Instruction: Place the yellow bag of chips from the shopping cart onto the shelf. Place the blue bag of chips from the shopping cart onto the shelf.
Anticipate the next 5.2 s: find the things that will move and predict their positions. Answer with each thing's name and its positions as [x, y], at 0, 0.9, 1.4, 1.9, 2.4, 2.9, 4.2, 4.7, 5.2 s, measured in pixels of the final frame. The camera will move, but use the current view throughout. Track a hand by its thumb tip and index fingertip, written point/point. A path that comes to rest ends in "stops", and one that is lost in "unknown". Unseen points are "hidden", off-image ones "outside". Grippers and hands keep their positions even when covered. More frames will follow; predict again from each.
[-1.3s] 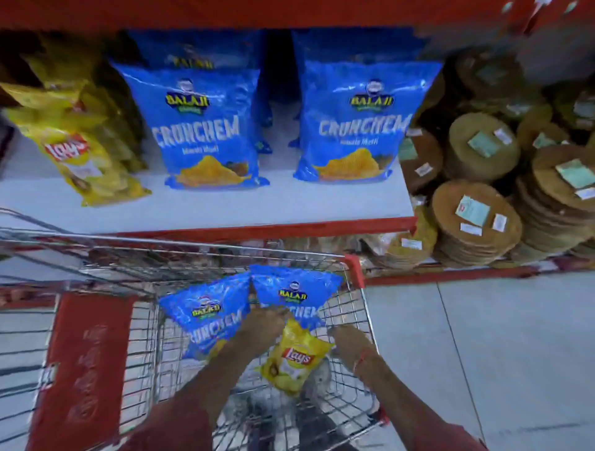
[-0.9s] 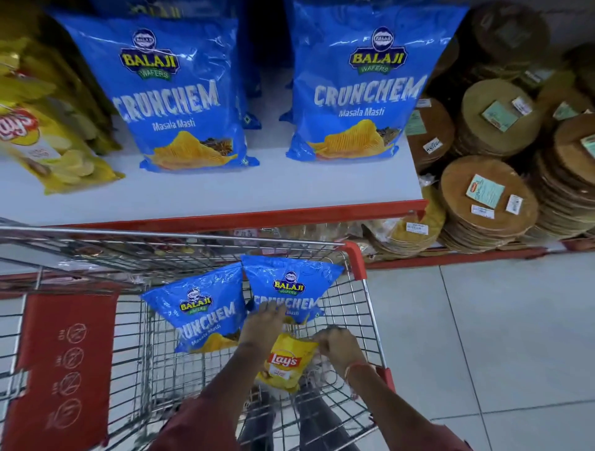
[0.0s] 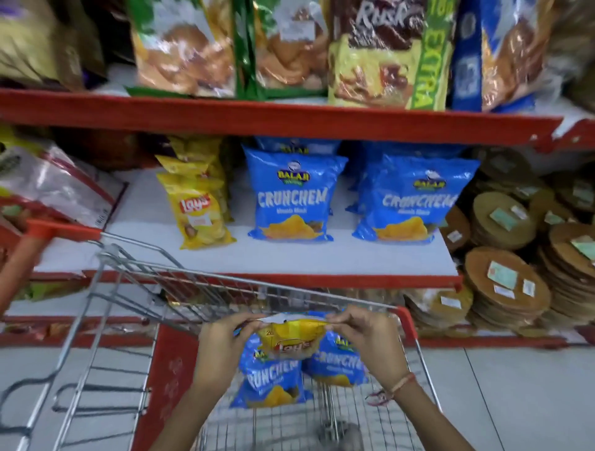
yellow Lay's chips bag: [291, 337] [226, 229] stops
blue Balaji Crunchem chips bag: [271, 374] [271, 374] [268, 364] [273, 385] [298, 331] [342, 233] [333, 233] stops
blue Balaji Crunchem chips bag: [338, 358] [338, 358] [338, 358] [338, 358] [338, 358] [338, 358] [347, 356] [366, 348] [450, 255]
left hand: [262, 325]/[265, 322] [194, 221]/[177, 199] [236, 333]/[233, 314] [232, 369]/[233, 369] [241, 316]/[247, 307] [284, 208]/[287, 202] [315, 330]/[318, 320] [330, 324]/[335, 320] [406, 231]/[410, 224]
right hand: [331, 330]/[334, 332] [246, 219]/[256, 203] [294, 326]/[292, 311] [311, 352]/[307, 351] [348, 296]/[344, 293] [403, 186]/[398, 182] [396, 337]/[386, 327] [419, 331]/[418, 329] [540, 210]/[536, 207]

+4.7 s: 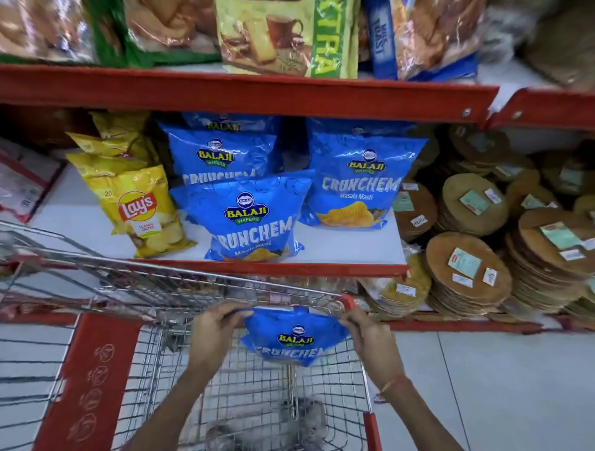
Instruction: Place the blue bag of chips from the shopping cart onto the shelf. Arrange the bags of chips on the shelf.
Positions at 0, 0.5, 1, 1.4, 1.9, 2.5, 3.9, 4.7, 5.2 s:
yellow Lay's chips bag: [142, 212] [142, 212] [142, 212] [142, 212] [142, 212] [117, 221] [111, 219] stops
blue Balaji Crunchem chips bag: [247, 219] [247, 219] [247, 219] [247, 219] [247, 219] [247, 219] [206, 221] stops
blue Balaji Crunchem chips bag: [295, 337] [365, 244] [382, 223] [390, 225] [390, 225] [390, 225] [390, 225] [382, 226] [360, 224]
left hand: [245, 314]/[250, 310] [294, 218]/[298, 211] [341, 189]/[339, 181] [275, 194]/[271, 174] [76, 196]/[72, 159] [51, 188]/[61, 185] [152, 178]/[150, 184] [338, 170]/[339, 181] [317, 183]/[313, 178]
right hand: [342, 322]/[341, 320] [448, 195]/[442, 192] [445, 178]/[443, 179] [337, 169]/[338, 151] [147, 152]/[152, 152] [132, 175]/[130, 174] [241, 172]/[242, 166] [433, 184]/[435, 163] [411, 175]/[403, 178]

